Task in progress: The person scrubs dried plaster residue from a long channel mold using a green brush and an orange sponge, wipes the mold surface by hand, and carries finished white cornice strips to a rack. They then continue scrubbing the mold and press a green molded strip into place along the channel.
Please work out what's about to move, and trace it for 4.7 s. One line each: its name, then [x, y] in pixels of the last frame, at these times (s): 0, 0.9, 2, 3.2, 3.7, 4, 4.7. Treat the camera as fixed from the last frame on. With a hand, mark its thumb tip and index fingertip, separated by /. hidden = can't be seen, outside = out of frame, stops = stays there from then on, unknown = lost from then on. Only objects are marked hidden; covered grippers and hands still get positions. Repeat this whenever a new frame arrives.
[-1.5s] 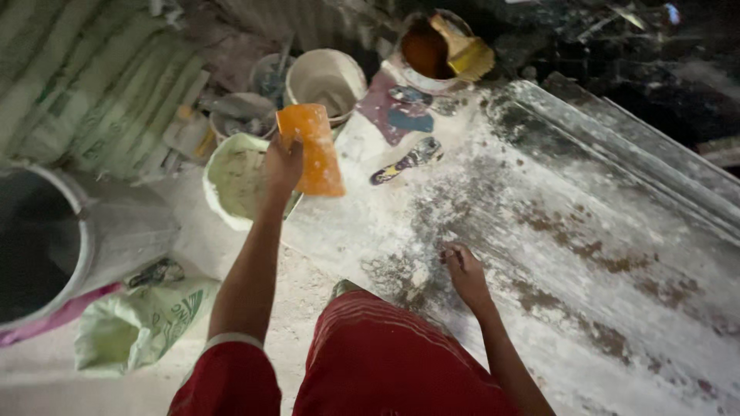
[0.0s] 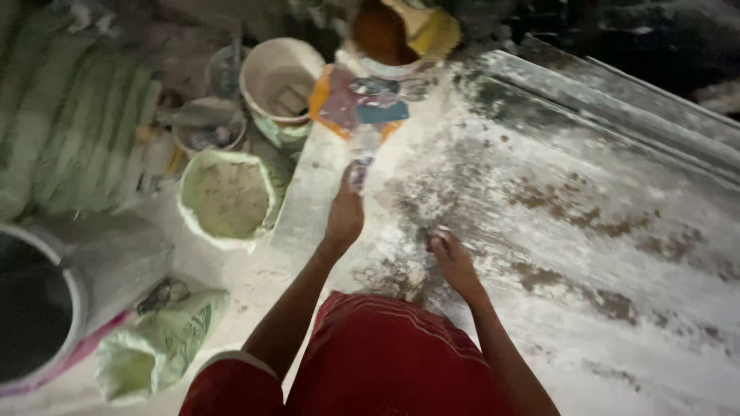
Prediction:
putty knife with plaster-caked handle: [363, 155] [284, 164] [359, 123] stops
long dark green cornice mold: hidden hidden hidden [723, 294] [648, 325] [630, 338] [632, 356]
left hand: [356, 190]/[348, 168] [303, 187]/[287, 171] [425, 120]/[423, 97] [499, 240]/[501, 233] [449, 303]/[444, 297] [407, 291]/[412, 278] [451, 306]/[451, 306]
right hand: [435, 240]/[431, 234] [450, 220]/[445, 213] [515, 252]/[548, 237] [637, 311]/[659, 298] [687, 331]/[659, 327] [627, 344]/[610, 327] [657, 366]/[644, 360]

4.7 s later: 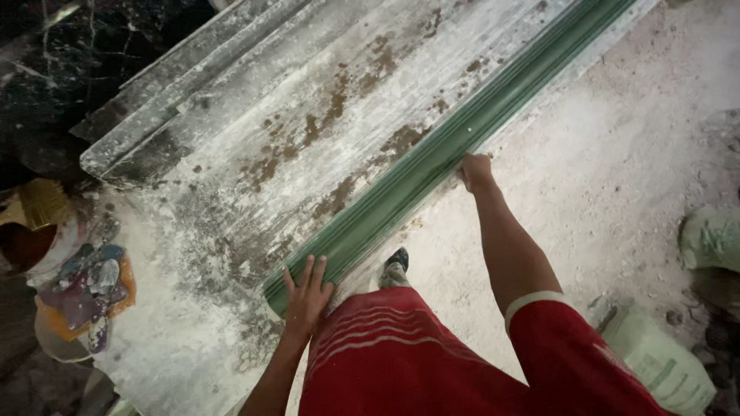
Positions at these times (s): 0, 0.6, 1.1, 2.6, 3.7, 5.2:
long olive-grey cornice mold: [220, 90] [220, 90] [220, 90] [220, 90] [280, 9] [388, 102]
left hand: [325, 286]/[324, 287] [333, 284]/[323, 286] [267, 282]/[249, 296] [197, 132]/[168, 100] [175, 117]/[173, 97] [282, 229]/[280, 226]
right hand: [464, 137]/[463, 140] [443, 157]/[474, 147] [463, 138]/[480, 124] [415, 113]/[409, 123] [334, 94]/[334, 103] [401, 95]/[405, 106]

